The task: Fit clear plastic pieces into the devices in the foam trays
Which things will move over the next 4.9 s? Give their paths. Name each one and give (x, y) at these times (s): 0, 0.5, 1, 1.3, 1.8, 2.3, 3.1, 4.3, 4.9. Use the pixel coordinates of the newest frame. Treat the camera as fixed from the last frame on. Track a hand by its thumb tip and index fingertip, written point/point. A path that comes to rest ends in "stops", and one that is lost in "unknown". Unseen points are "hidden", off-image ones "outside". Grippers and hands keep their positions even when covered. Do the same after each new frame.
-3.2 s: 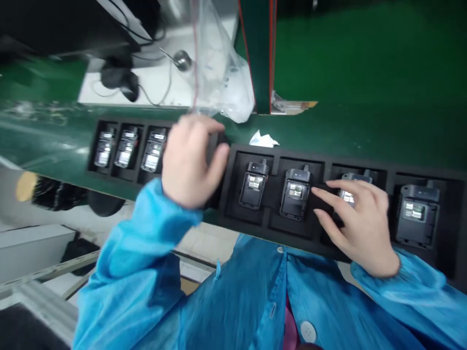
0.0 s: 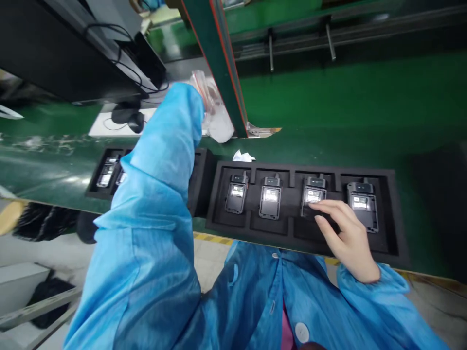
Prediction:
bunch of clear plastic gaskets: hidden hidden hidden (182, 92) (218, 206) (221, 206) (217, 208) (223, 202) (226, 205)
right hand: (318, 220)/(311, 208) (316, 220)/(310, 210) (311, 221)/(304, 210) (309, 219)/(302, 208) (237, 222)/(235, 213) (233, 213)/(230, 207) (232, 210)/(230, 211) (232, 209)/(235, 202) (232, 206)/(232, 198)

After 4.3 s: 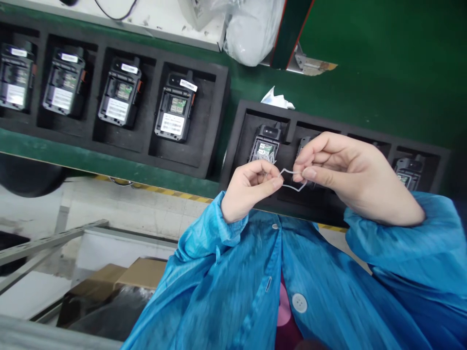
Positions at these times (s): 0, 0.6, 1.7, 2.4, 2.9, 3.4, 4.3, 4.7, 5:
bunch of clear plastic gaskets: (266, 162) (270, 166) (263, 163) (258, 158) (253, 162) (210, 143) (234, 166) (235, 165) (237, 153)
clear plastic gasket: (293, 180) (285, 176) (268, 178) (264, 179) (270, 164) (260, 159) (264, 154) stops
left hand: (284, 184)/(278, 182) (283, 188)/(279, 186) (263, 185)/(264, 188) (258, 189)/(259, 190) (247, 172)/(261, 159) (243, 167)/(255, 162) (253, 178)/(258, 154) (254, 179)/(258, 155) (260, 173)/(260, 143)
right hand: (300, 175)/(302, 164) (299, 169)/(288, 157) (274, 175)/(277, 174) (273, 173)/(276, 171) (279, 161)/(288, 163) (271, 151)/(272, 155) (276, 147)/(279, 144) (280, 171)/(270, 160) (276, 167)/(274, 148)

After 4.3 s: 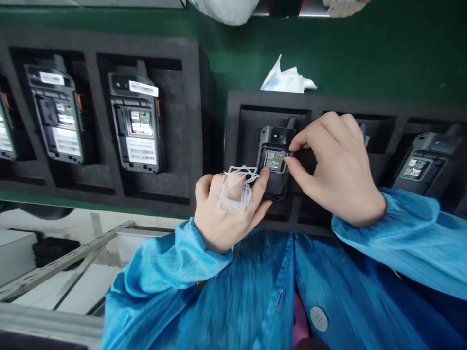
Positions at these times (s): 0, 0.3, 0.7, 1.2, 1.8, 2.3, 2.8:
black foam tray of unlabeled devices: (378, 167) (378, 167) (378, 167) (378, 167) (363, 178) outside hidden
bunch of clear plastic gaskets: (238, 188) (239, 187) (239, 172) (242, 167) (247, 205) (318, 233) hidden
clear plastic gasket: (275, 161) (275, 160) (275, 161) (275, 161) (270, 156) (344, 82) hidden
left hand: (264, 200)/(267, 169) (266, 201)/(268, 171) (274, 195)/(268, 155) (273, 186)/(267, 151) (263, 218)/(265, 209) (336, 253)/(329, 239) unknown
right hand: (293, 156)/(297, 150) (300, 188)/(286, 175) (296, 186)/(291, 159) (289, 184)/(285, 156) (358, 240)/(366, 227) outside unknown

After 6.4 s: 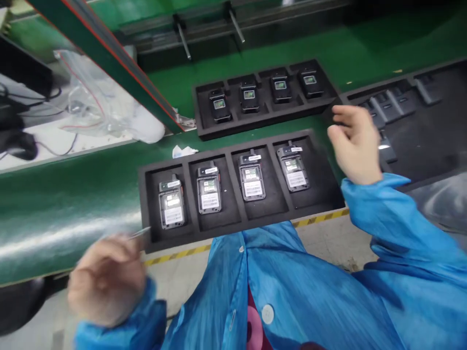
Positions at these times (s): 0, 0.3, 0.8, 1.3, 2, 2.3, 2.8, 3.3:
bunch of clear plastic gaskets: (131, 241) (239, 205) (241, 195) (246, 191) (233, 147) (268, 177) (271, 176) (273, 176)
clear plastic gasket: hidden hidden (247, 201) (263, 194) (304, 170) (291, 161) stops
left hand: (79, 264)/(127, 259) (194, 192)/(219, 215) (211, 186)/(226, 214) (234, 185)/(245, 178) (256, 173)/(265, 175) (287, 198)/(292, 175) (293, 194)/(297, 169) (293, 196)/(297, 170)
right hand: (333, 130)/(336, 109) (271, 195)/(269, 194) (256, 201)/(258, 203) (271, 198)/(274, 200) (313, 161)/(316, 164) (299, 157)/(300, 159) (300, 155)/(300, 157) (308, 156)/(305, 151)

